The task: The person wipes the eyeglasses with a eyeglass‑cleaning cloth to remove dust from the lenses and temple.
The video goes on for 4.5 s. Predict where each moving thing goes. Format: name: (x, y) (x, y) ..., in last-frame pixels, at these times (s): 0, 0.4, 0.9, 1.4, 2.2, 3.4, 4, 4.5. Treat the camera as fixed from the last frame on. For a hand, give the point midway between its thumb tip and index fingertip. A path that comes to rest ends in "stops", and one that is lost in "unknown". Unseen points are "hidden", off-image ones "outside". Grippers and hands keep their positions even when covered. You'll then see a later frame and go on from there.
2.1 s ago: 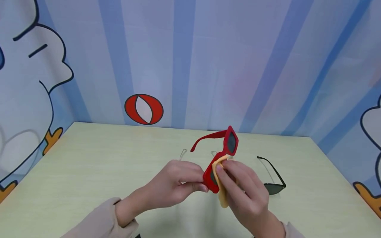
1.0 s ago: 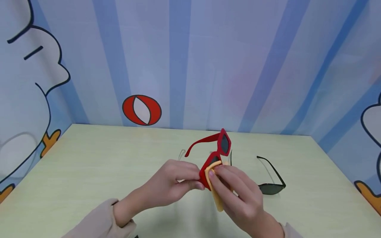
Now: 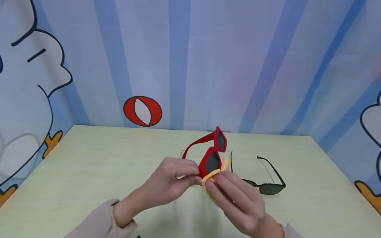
red sunglasses: (215, 149) (215, 149) (221, 158) (222, 157) (222, 160) (222, 164) stops
yellow cleaning cloth: (213, 177) (217, 179) (235, 167) (220, 184) (234, 174) (237, 171) (233, 175) (233, 175)
left hand: (203, 179) (201, 180) (199, 189) (203, 187) (202, 192) (201, 195) stops
right hand: (205, 183) (210, 185) (229, 151) (213, 174) (229, 153) (232, 151) (226, 159) (228, 158)

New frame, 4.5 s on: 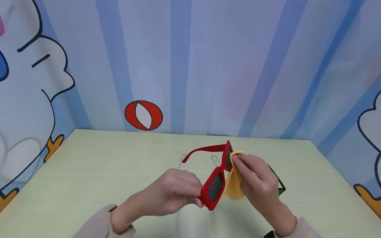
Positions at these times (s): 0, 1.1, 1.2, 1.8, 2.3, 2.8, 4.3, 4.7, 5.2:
red sunglasses: (222, 168) (224, 177) (223, 177) (222, 175) (221, 172) (226, 174) (232, 168) (227, 165) (231, 170)
yellow cleaning cloth: (234, 178) (236, 179) (233, 178) (231, 179) (227, 177) (219, 165) (241, 161) (244, 151) (235, 163)
left hand: (204, 199) (205, 211) (205, 211) (206, 210) (205, 206) (207, 208) (202, 185) (196, 181) (200, 182)
right hand: (229, 160) (229, 156) (227, 160) (224, 160) (223, 173) (225, 167) (234, 164) (241, 157) (237, 170)

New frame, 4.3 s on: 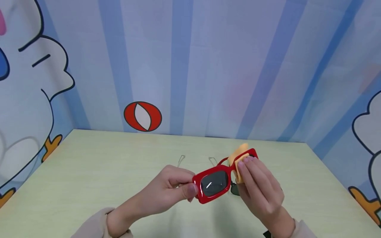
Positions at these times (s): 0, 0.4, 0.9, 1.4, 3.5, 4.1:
red sunglasses: (230, 169) (226, 165) (230, 170) (225, 167) (199, 206) (196, 214)
yellow cleaning cloth: (239, 161) (242, 152) (233, 163) (241, 153) hidden (190, 189)
left hand: (200, 185) (195, 181) (199, 182) (194, 180) (199, 159) (199, 166)
right hand: (232, 164) (239, 158) (235, 170) (241, 161) unknown

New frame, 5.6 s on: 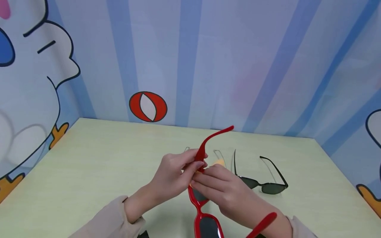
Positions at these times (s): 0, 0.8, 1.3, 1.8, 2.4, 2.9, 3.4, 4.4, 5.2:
red sunglasses: (199, 210) (191, 211) (195, 203) (188, 185) (191, 185) (192, 184) (190, 188) (186, 184) (182, 183)
yellow cleaning cloth: (219, 163) (214, 170) (200, 183) (201, 211) (201, 198) (202, 203) (195, 202) (197, 193) (191, 197)
left hand: (204, 159) (205, 160) (201, 152) (192, 140) (192, 140) (192, 139) (194, 141) (191, 138) (189, 136)
right hand: (194, 184) (203, 183) (203, 186) (204, 219) (199, 207) (202, 210) (196, 206) (193, 204) (189, 210)

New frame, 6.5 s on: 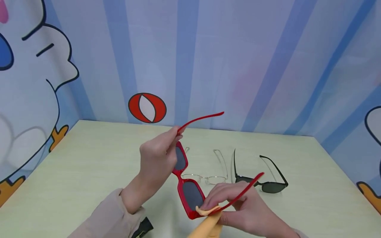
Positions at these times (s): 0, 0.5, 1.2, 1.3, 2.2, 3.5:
red sunglasses: (180, 177) (176, 180) (178, 189) (182, 193) (204, 208) (164, 170)
yellow cleaning cloth: (208, 221) (223, 218) (259, 164) (243, 154) (210, 169) (272, 135)
left hand: (183, 133) (182, 138) (189, 143) (195, 146) (214, 161) (155, 150)
right hand: (204, 204) (219, 201) (259, 146) (249, 140) (213, 142) (277, 129)

